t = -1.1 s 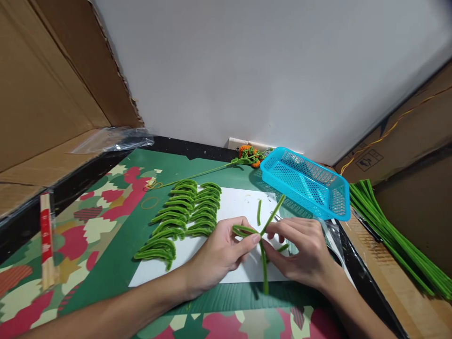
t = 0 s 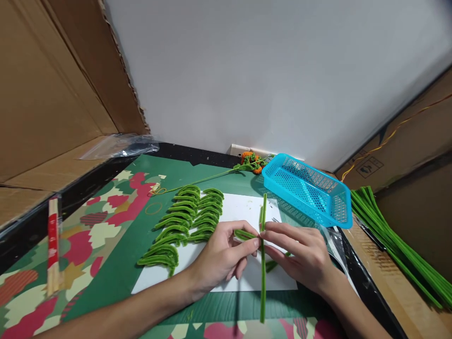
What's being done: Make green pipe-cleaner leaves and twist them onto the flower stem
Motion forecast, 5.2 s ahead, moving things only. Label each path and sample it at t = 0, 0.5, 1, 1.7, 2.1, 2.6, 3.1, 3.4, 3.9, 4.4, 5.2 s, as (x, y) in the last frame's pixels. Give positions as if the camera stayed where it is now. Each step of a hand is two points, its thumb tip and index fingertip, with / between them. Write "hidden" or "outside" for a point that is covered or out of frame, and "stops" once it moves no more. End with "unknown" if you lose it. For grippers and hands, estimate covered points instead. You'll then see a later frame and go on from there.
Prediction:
green pipe cleaner: (261, 238) (261, 236) (261, 239) (262, 234) (265, 238) (263, 233) (263, 233) (264, 230) (274, 220) (271, 222) (253, 232)
left hand: (266, 239)/(260, 241) (265, 234)/(258, 240) (262, 241)/(258, 244) (259, 236)/(259, 245) (251, 242)/(264, 249) (262, 234)/(255, 239) (258, 236)/(258, 239) (262, 225)/(253, 237) (264, 233)/(258, 234) (250, 219)/(248, 236) (258, 226)/(252, 242)
right hand: (267, 243)/(260, 237) (271, 236)/(264, 236) (275, 247)/(262, 241) (267, 237)/(262, 246) (266, 229)/(269, 259) (279, 244)/(267, 235) (264, 232)/(267, 244) (267, 231)/(265, 240) (272, 221)/(270, 229) (278, 220)/(273, 228) (250, 242)/(250, 250)

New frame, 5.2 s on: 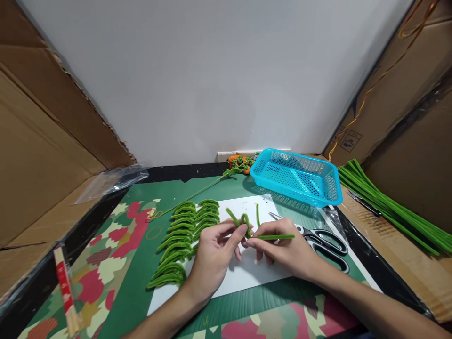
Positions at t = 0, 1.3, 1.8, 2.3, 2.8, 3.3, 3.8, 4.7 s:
green pipe cleaner: (249, 234) (264, 241) (267, 250) (268, 252) (268, 250) (259, 241) (253, 234) (250, 239)
left hand: (250, 227)/(249, 243) (269, 250)/(271, 268) (274, 260)/(262, 286) (269, 256)/(260, 285) (268, 251)/(258, 282) (268, 247)/(267, 271) (263, 237)/(260, 247) (253, 232)/(252, 245)
right hand: (245, 243)/(250, 251) (255, 242)/(270, 257) (255, 245)/(275, 254) (256, 246)/(282, 256) (257, 243)/(280, 257) (261, 241)/(267, 237) (261, 222)/(261, 218) (261, 233)/(250, 237)

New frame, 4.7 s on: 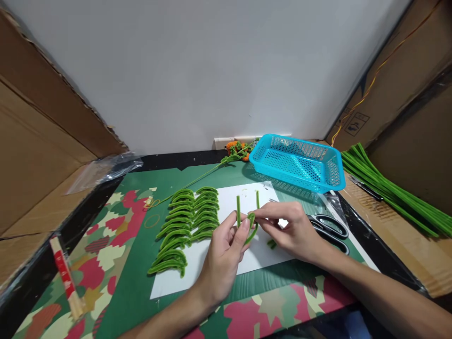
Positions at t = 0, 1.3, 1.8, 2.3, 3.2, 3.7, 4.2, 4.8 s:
green pipe cleaner: (249, 226) (245, 222) (247, 224) (249, 223) (252, 233) (239, 228) stops
left hand: (251, 219)/(251, 231) (254, 217)/(252, 225) (261, 223)/(254, 233) (262, 225)/(258, 230) (262, 232)/(267, 242) (253, 218)/(249, 233) stops
right hand: (260, 220)/(248, 224) (254, 218)/(251, 217) (256, 213)/(257, 219) (257, 214)/(260, 215) (262, 215)/(261, 223) (262, 225)/(255, 227) (259, 233)/(252, 232) (262, 228)/(250, 217)

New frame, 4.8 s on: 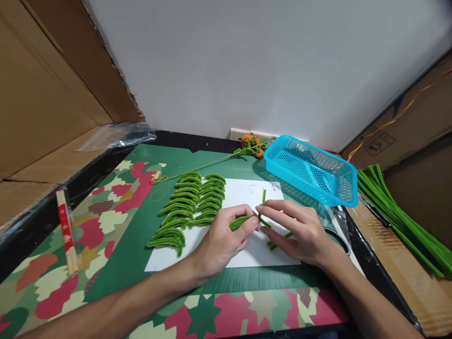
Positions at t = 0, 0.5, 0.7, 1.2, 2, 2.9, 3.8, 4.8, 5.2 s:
green pipe cleaner: (244, 221) (250, 212) (251, 218) (247, 215) (251, 211) (255, 214) (255, 217) (250, 215) (247, 213)
left hand: (263, 215)/(254, 229) (264, 219)/(258, 227) (267, 222)/(258, 232) (263, 211)/(255, 224) (266, 219)/(259, 226) (260, 225)/(257, 235) (260, 227)/(257, 234) (266, 218)/(255, 227) (263, 210)/(253, 222)
right hand: (267, 225)/(259, 211) (271, 217)/(265, 209) (272, 216)/(263, 211) (265, 222)/(262, 223) (268, 221)/(266, 222) (266, 225)/(263, 228) (266, 223)/(263, 230) (270, 216)/(264, 215) (266, 225)/(259, 222)

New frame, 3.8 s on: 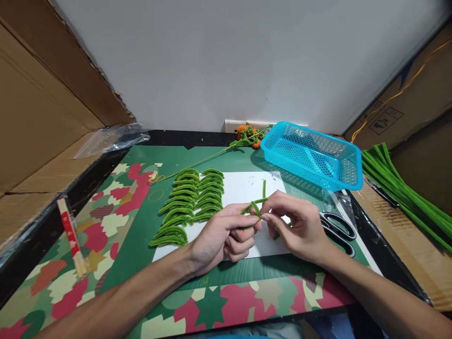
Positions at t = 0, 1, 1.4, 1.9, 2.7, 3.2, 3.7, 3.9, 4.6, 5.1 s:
green pipe cleaner: (252, 209) (247, 208) (244, 206) (245, 220) (250, 220) (258, 215) (261, 220) (247, 220) (248, 214) (253, 213)
left hand: (258, 219)/(256, 227) (264, 210)/(254, 219) (260, 202)/(251, 214) (265, 216)/(261, 233) (264, 220)/(258, 235) (255, 221)/(261, 227) (268, 213)/(260, 222) (264, 221)/(262, 224) (265, 214)/(261, 217) (268, 209)/(263, 219)
right hand: (264, 214)/(262, 222) (268, 207)/(261, 207) (265, 216)/(257, 214) (262, 214)/(266, 220) (268, 220)/(261, 218) (257, 205)/(270, 228) (268, 215)/(268, 224) (263, 208)/(272, 229) (267, 206)/(273, 226) (271, 212)/(273, 227)

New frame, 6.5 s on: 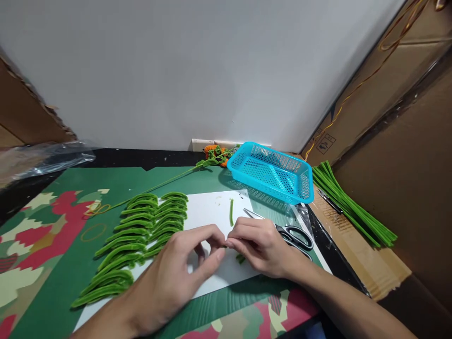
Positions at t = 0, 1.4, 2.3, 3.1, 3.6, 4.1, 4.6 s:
green pipe cleaner: (220, 247) (202, 252) (205, 247) (220, 235) (225, 237) (225, 238) (221, 244)
left hand: (223, 245)/(224, 255) (220, 244)/(219, 252) (227, 239)/(219, 253) (224, 234)/(228, 253) (232, 240)/(239, 259) (234, 243)/(236, 271) (234, 250)/(231, 283)
right hand: (227, 243)/(227, 251) (228, 239)/(229, 250) (232, 239)/(231, 245) (233, 222)/(232, 234) (231, 221)/(227, 227) (224, 228)/(218, 216) (223, 240)/(215, 236)

